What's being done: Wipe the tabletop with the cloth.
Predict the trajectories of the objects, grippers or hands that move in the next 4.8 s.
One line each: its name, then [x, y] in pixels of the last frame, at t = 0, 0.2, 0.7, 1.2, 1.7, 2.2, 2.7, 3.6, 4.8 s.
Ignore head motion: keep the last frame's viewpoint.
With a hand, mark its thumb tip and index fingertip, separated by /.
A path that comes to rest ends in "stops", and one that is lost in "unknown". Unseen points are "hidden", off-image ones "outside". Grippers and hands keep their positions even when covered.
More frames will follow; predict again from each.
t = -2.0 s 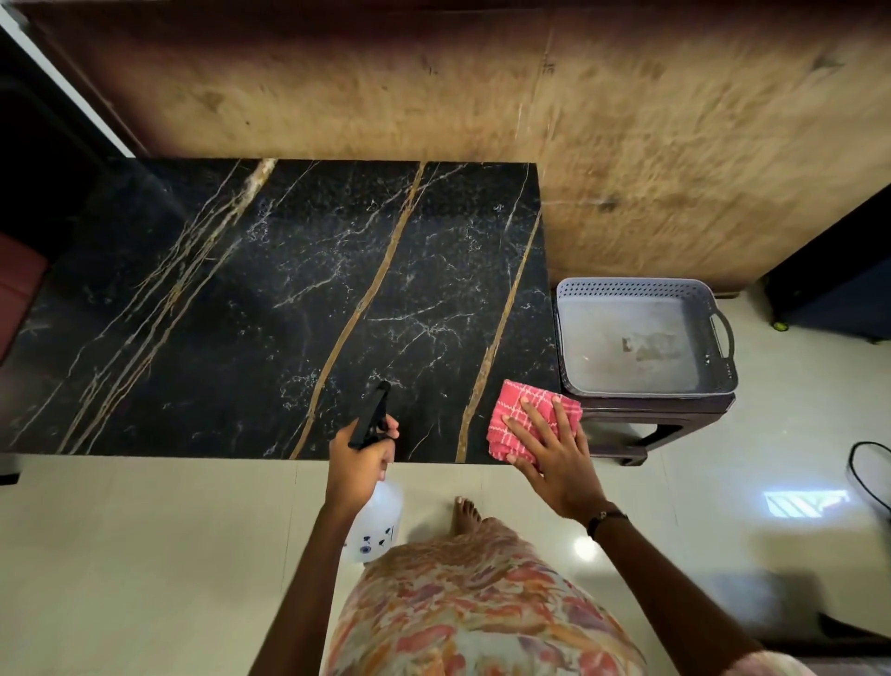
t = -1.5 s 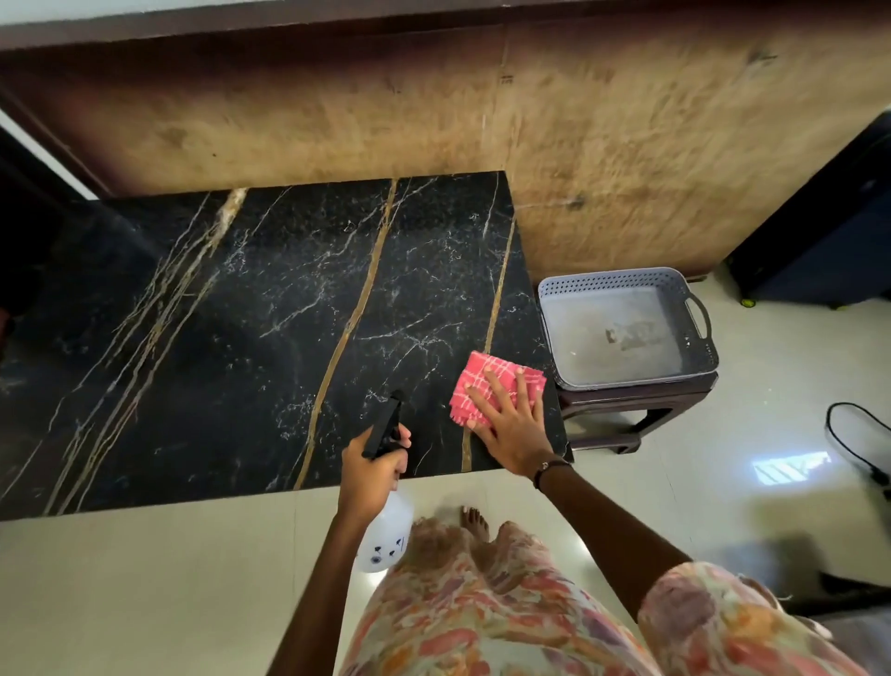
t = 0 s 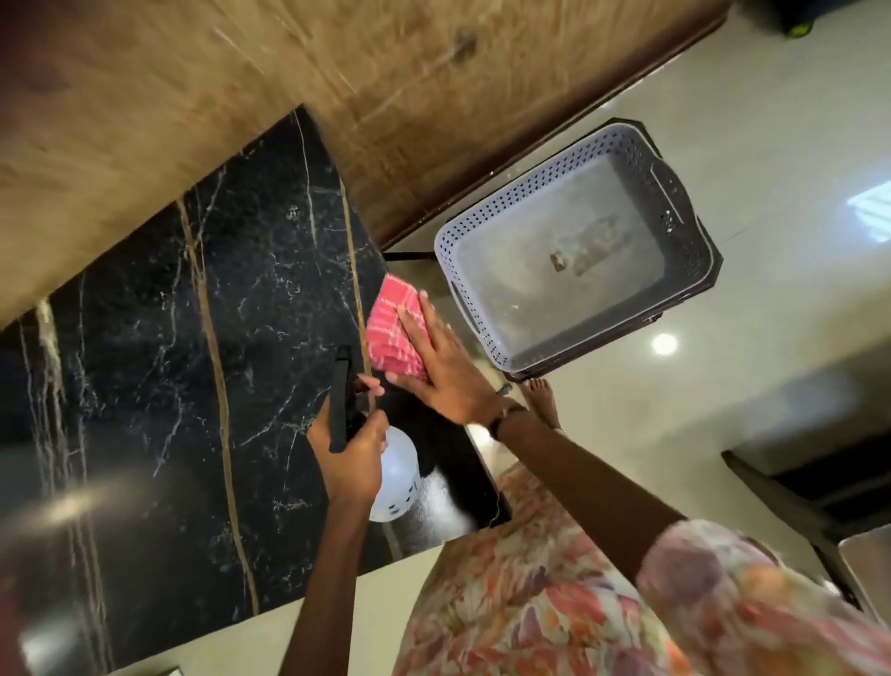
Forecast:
pink checked cloth: [397, 329] [398, 313] [342, 212] [342, 206] [317, 175] [267, 127] [151, 215] [45, 301] outside
white spray bottle with black trigger: [390, 463] [387, 431] [353, 367] [332, 321] [258, 320] [138, 314] [80, 349] outside outside
left hand: [378, 419]/[377, 412] [371, 387]/[376, 374] [340, 324]/[344, 303] [318, 277]/[324, 258] [247, 281]/[243, 257] [156, 248]/[155, 241] [95, 290]/[89, 279] outside outside
right hand: [389, 371]/[406, 304] [388, 357]/[406, 293] [331, 250]/[351, 197] [334, 246]/[346, 188] [313, 208]/[324, 151] [251, 164]/[263, 118] [129, 244]/[140, 207] [30, 332]/[29, 293] outside

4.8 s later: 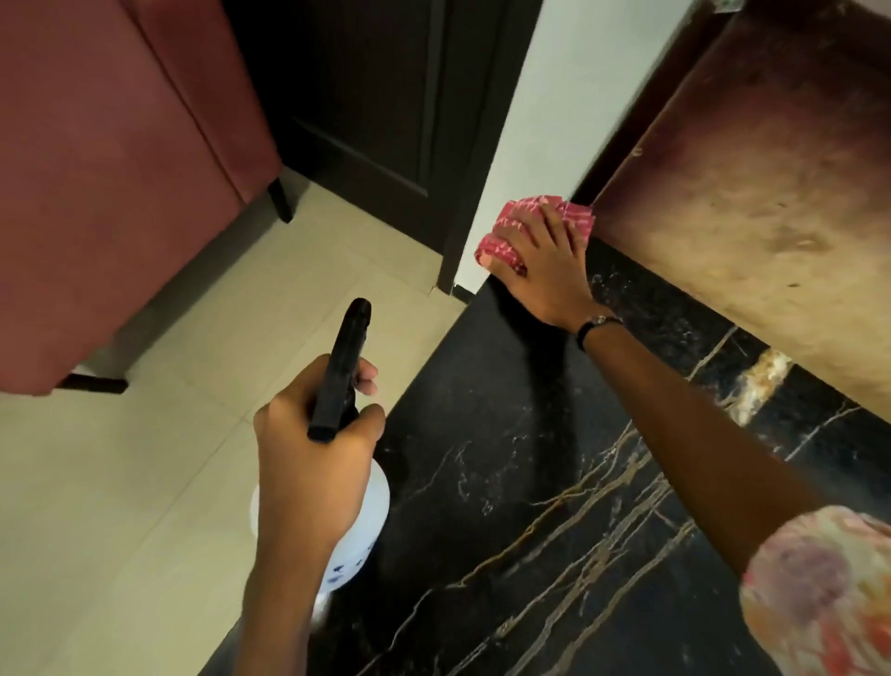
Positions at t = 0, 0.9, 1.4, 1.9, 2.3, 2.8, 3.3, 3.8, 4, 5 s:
pink checked cloth: [532, 231] [327, 515] [261, 602] [288, 666] outside outside outside outside outside outside
white spray bottle with black trigger: [341, 502] outside outside outside outside outside outside outside outside outside
left hand: [375, 414]/[385, 385] outside outside outside outside outside outside outside outside outside
right hand: [489, 260]/[499, 229] [231, 598]/[267, 550] outside/[195, 644] outside outside outside outside outside outside outside

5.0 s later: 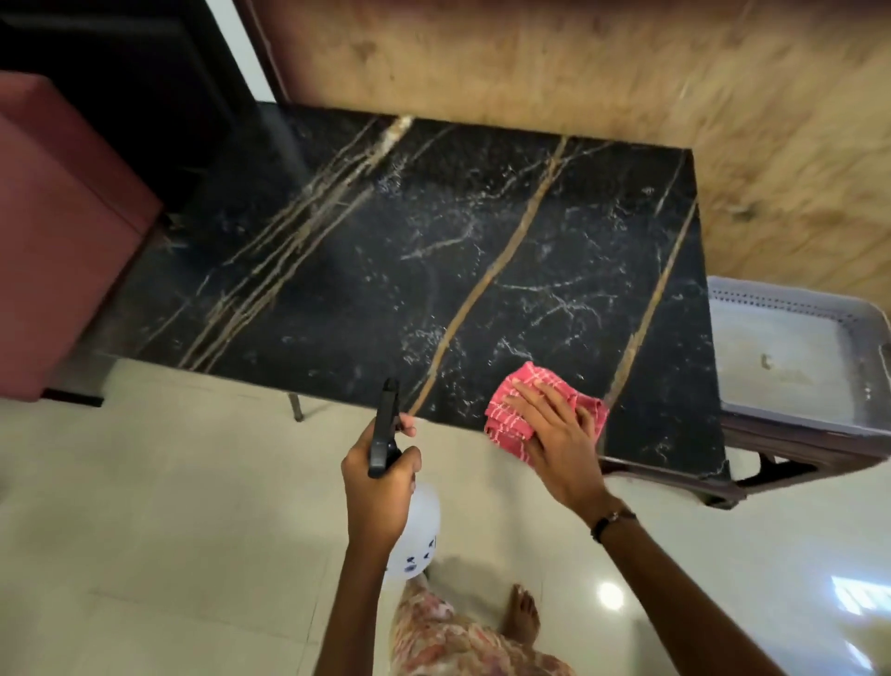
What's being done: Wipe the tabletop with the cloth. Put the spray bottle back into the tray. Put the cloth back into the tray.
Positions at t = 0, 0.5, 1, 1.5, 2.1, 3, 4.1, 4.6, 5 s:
pink checked cloth: [537, 414] [337, 378] [281, 334] [292, 339] stops
white spray bottle with black trigger: [411, 518] [240, 366] [198, 320] [183, 316] [247, 286] [801, 318] [739, 351] [755, 349] [755, 349]
left hand: [411, 461]/[420, 431] [233, 315]/[223, 288] [186, 270]/[175, 254] [184, 295]/[146, 281] [213, 277]/[240, 290] [812, 313]/[795, 320] [762, 347]/[738, 346] [708, 312]/[706, 308] [390, 320]/[403, 318]
right hand: [521, 432]/[511, 394] [314, 384]/[301, 350] [247, 340]/[260, 284] [166, 311]/[178, 275] [202, 272]/[220, 246] [850, 300]/[854, 283] [749, 352]/[760, 338] [781, 325]/[778, 302] [452, 315]/[428, 293]

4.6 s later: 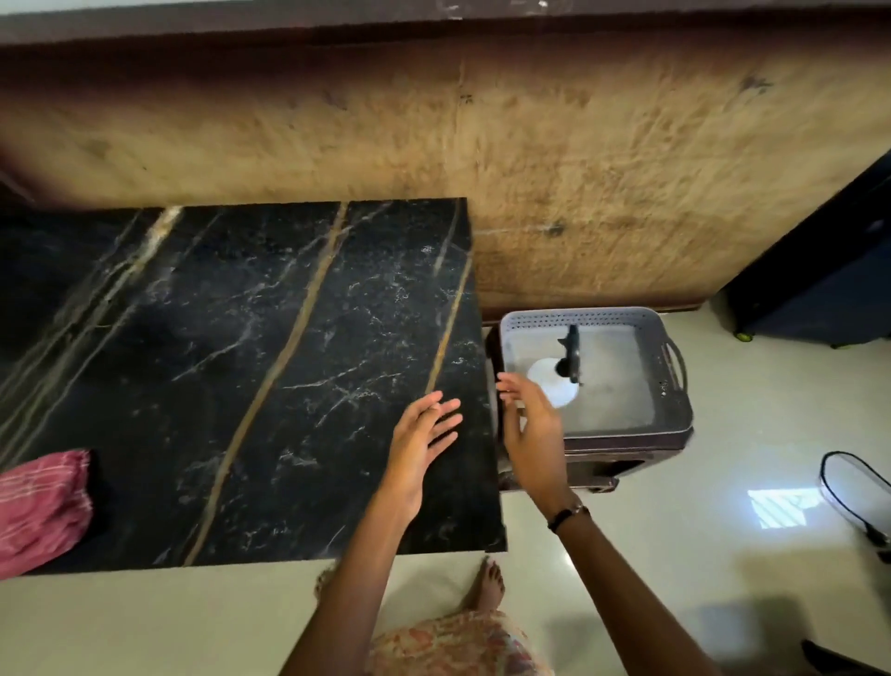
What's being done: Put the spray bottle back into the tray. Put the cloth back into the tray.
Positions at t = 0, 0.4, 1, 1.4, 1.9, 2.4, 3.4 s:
pink checked cloth: [38, 510] [38, 510] [27, 510] [4, 521] [25, 528] [40, 524] [501, 397]
left hand: [439, 405]/[446, 393] [101, 499]/[124, 488] outside outside outside outside [462, 398]/[452, 373]
right hand: [509, 399]/[503, 377] [169, 478]/[133, 464] [45, 497]/[26, 485] [8, 535]/outside [46, 545]/[33, 536] [28, 518]/[75, 486] [516, 392]/[517, 375]

